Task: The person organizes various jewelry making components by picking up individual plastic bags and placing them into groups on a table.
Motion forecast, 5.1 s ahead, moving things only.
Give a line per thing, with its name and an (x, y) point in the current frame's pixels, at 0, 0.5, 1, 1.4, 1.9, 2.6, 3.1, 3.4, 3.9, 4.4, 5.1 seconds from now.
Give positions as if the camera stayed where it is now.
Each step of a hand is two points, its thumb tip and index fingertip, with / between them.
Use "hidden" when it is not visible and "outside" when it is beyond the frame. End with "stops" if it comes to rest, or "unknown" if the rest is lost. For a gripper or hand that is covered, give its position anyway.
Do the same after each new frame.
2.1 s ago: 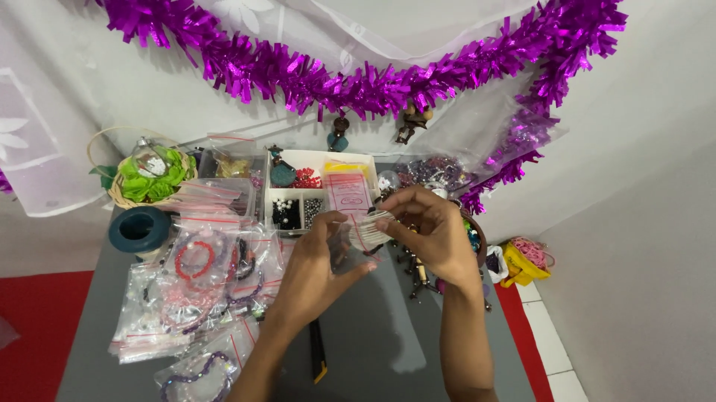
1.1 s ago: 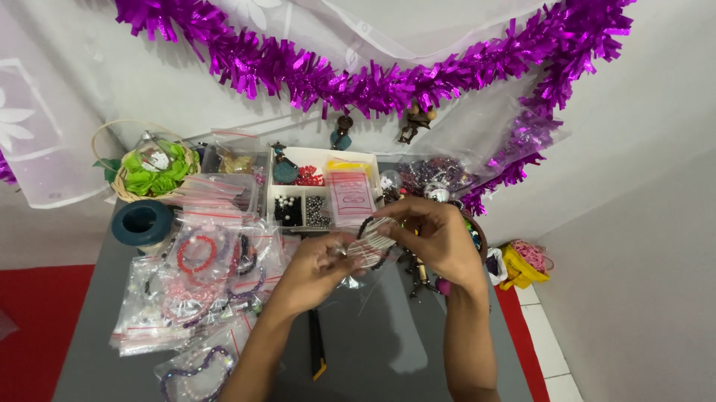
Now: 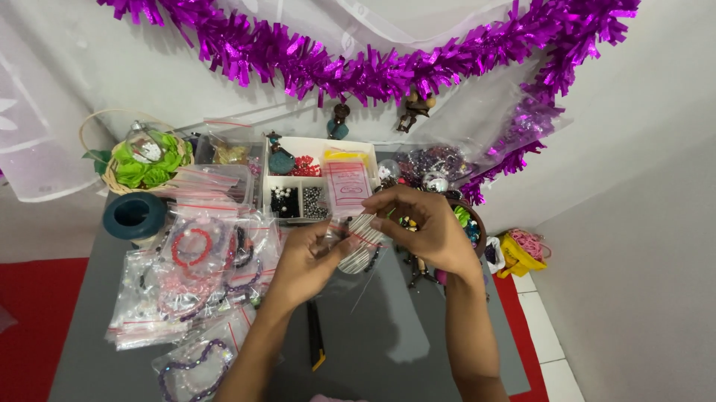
black bead bracelet with striped discs: (360, 242) (357, 253) (353, 268) (360, 257) (345, 226) (351, 222) (347, 219) (352, 216) (343, 212) (354, 216) (331, 208)
small clear zip bag with red seal: (349, 266) (353, 264) (353, 257) (355, 247) (328, 221) (338, 220) (333, 218) (339, 214) (328, 211) (344, 212) (323, 207)
left hand: (358, 241)/(357, 241) (352, 236)/(356, 237) (360, 228)/(362, 226) (368, 255)/(369, 239) (347, 215)/(335, 193) (351, 220)/(341, 202) (352, 214)/(328, 193) (351, 220)/(339, 203) (332, 210)/(332, 195) (352, 229)/(352, 220) (327, 215)/(332, 207)
right hand: (373, 223)/(364, 206) (367, 228)/(363, 216) (365, 230)/(363, 222) (381, 210)/(382, 205) (358, 235)/(362, 225) (371, 222)/(373, 208) (364, 228)/(367, 219) (367, 217)/(372, 214) (367, 221)/(368, 211) (379, 211)/(384, 208) (362, 221)/(367, 207)

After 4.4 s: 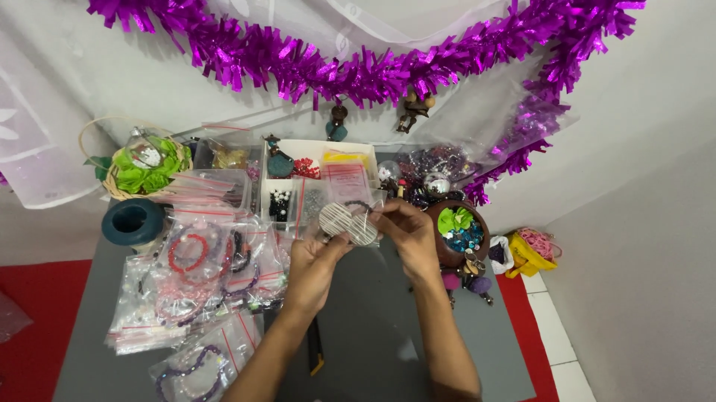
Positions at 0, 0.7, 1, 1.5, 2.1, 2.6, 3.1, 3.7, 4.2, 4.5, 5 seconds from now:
black bead bracelet with striped discs: (348, 222) (325, 214) (323, 210) (325, 211) (316, 221) (344, 282) (355, 274) (346, 255) (350, 260) (347, 259) (348, 266)
small clear zip bag with red seal: (338, 218) (316, 213) (313, 209) (315, 209) (307, 216) (347, 270) (355, 257) (346, 245) (350, 246) (347, 247) (348, 252)
left hand: (345, 235)/(346, 225) (321, 221)/(325, 213) (319, 217)/(330, 212) (323, 229)/(329, 234) (286, 217)/(302, 210) (331, 234)/(351, 239) (359, 276)/(361, 243) (349, 261)/(348, 235) (352, 267)/(347, 239) (349, 258)/(344, 238) (349, 265)/(352, 245)
right hand: (374, 216)/(378, 213) (356, 227)/(361, 212) (359, 226)/(361, 214) (360, 217)/(362, 214) (361, 233)/(356, 229) (362, 223)/(360, 223) (374, 213)/(369, 215) (370, 215)/(367, 215) (373, 210)/(369, 210) (372, 211)/(366, 212) (361, 214)/(359, 220)

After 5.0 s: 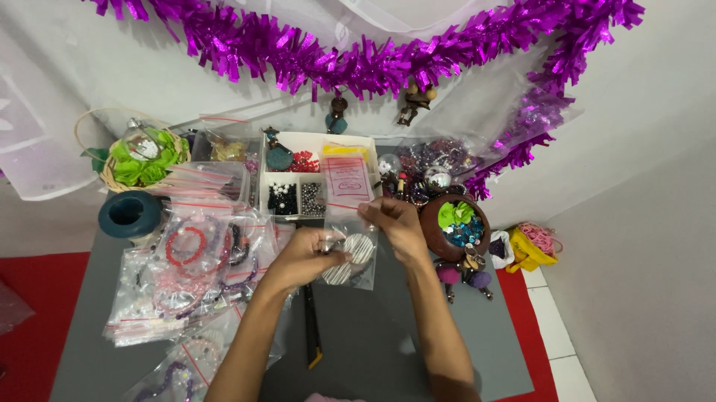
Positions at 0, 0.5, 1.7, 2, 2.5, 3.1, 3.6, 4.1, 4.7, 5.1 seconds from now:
black bead bracelet with striped discs: (349, 258) (348, 258) (352, 277) (350, 283) (353, 288) (349, 290) (356, 283) (354, 277) stops
small clear zip bag with red seal: (349, 245) (349, 245) (353, 266) (354, 272) (356, 275) (349, 275) (357, 273) (356, 266) stops
zip bag with purple bead bracelet: (173, 379) (173, 379) (173, 379) (173, 379) (173, 379) (173, 379) (173, 379) outside (173, 387) (207, 373)
zip bag with pale pink bead bracelet: (207, 348) (207, 348) (207, 348) (207, 348) (207, 348) (207, 348) (207, 348) (207, 348) (207, 348) (262, 323)
left hand: (350, 257)/(353, 237) (352, 255)/(355, 244) (351, 277)/(362, 266) (353, 281)/(367, 268) (347, 284)/(359, 271) (343, 285)/(338, 262) (286, 327)/(292, 295) (190, 376)/(192, 341) (186, 352)/(184, 335) (227, 326)/(214, 327)
right hand: (362, 206)/(360, 212) (362, 206)/(368, 214) (357, 225)/(358, 228) (351, 228)/(354, 230) (367, 241)/(367, 240) (372, 271)/(370, 267) (370, 275)/(369, 267) (360, 275)/(355, 271) (317, 317)/(316, 310) (300, 320)/(301, 316)

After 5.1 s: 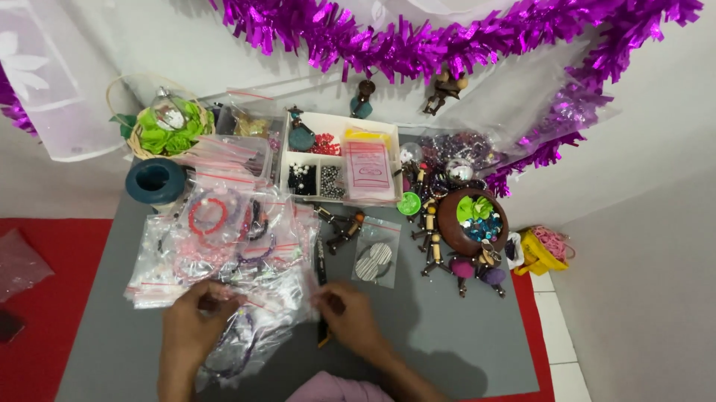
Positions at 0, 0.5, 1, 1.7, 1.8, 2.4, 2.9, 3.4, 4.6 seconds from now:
zip bag with purple bead bracelet: (229, 341) (233, 340) (254, 333) (304, 330) (313, 326) (373, 258) (385, 255) (389, 260) (397, 260)
zip bag with pale pink bead bracelet: (280, 299) (376, 259) (402, 233) (378, 254) (377, 254) hidden hidden hidden hidden
zip bag with red bead bracelet: (209, 213) (209, 213) (209, 213) (209, 213) (209, 213) (209, 213) hidden hidden (260, 233)
left hand: (243, 299)/(230, 300) (232, 300)/(225, 304) (257, 308)/(250, 310) (304, 301)/(295, 303) (314, 297)/(308, 297) (357, 230)/(351, 228) (366, 248)/(364, 261) (380, 273)/(370, 260) (225, 250)/(221, 236)
right hand: (314, 300)/(315, 297) (396, 248)/(389, 240) (414, 224)/(413, 208) (394, 231)/(395, 215) (393, 228)/(395, 215) (390, 255)/(391, 238) (399, 263)/(406, 258) (398, 266)/(404, 248) (392, 277)/(383, 269)

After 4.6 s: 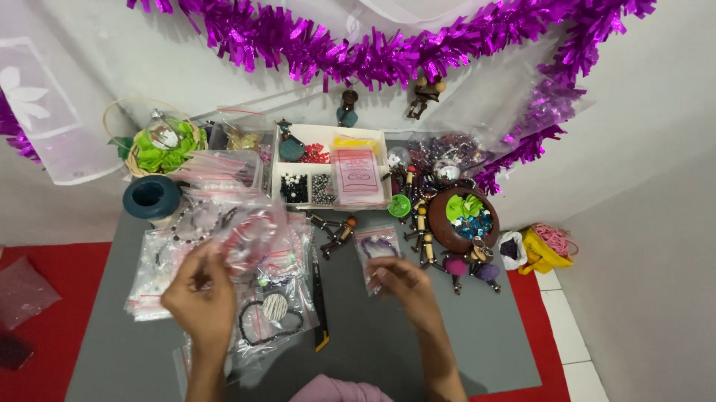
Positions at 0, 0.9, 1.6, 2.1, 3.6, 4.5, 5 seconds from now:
zip bag with red bead bracelet: (251, 237) (334, 267) (337, 274) (349, 265) (382, 257) stops
left hand: (216, 253)/(211, 241) (328, 275)/(327, 262) (329, 274)/(325, 266) (337, 255)/(340, 251) (377, 289)/(365, 257) (376, 301)/(354, 261) (233, 261)/(212, 230)
right hand: (380, 272)/(371, 265) (350, 272)/(346, 265) (361, 278)/(360, 260) (369, 264)/(373, 245) (405, 256)/(403, 250) (410, 253)/(409, 247) (286, 261)/(282, 255)

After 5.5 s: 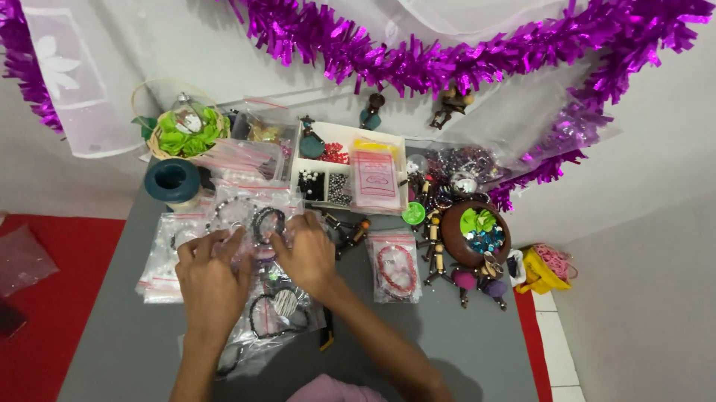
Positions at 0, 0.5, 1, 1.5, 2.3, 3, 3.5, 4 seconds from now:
zip bags with black bead bracelets: (270, 224) (285, 221) (321, 227) (330, 239) (343, 270) (354, 282) (356, 267) (354, 280)
left hand: (249, 257)/(244, 235) (235, 247)/(208, 233) (270, 235)/(276, 225) (317, 243)/(317, 236) (339, 267)/(314, 237) (348, 281)/(344, 244) (348, 286)/(334, 262) (348, 293)/(330, 265)
right hand: (272, 238)/(286, 235) (297, 231)/(304, 224) (337, 247)/(348, 236) (351, 247)/(360, 237) (354, 257)/(367, 228) (372, 252)/(377, 249) (374, 236)/(380, 236) (363, 245)/(367, 246)

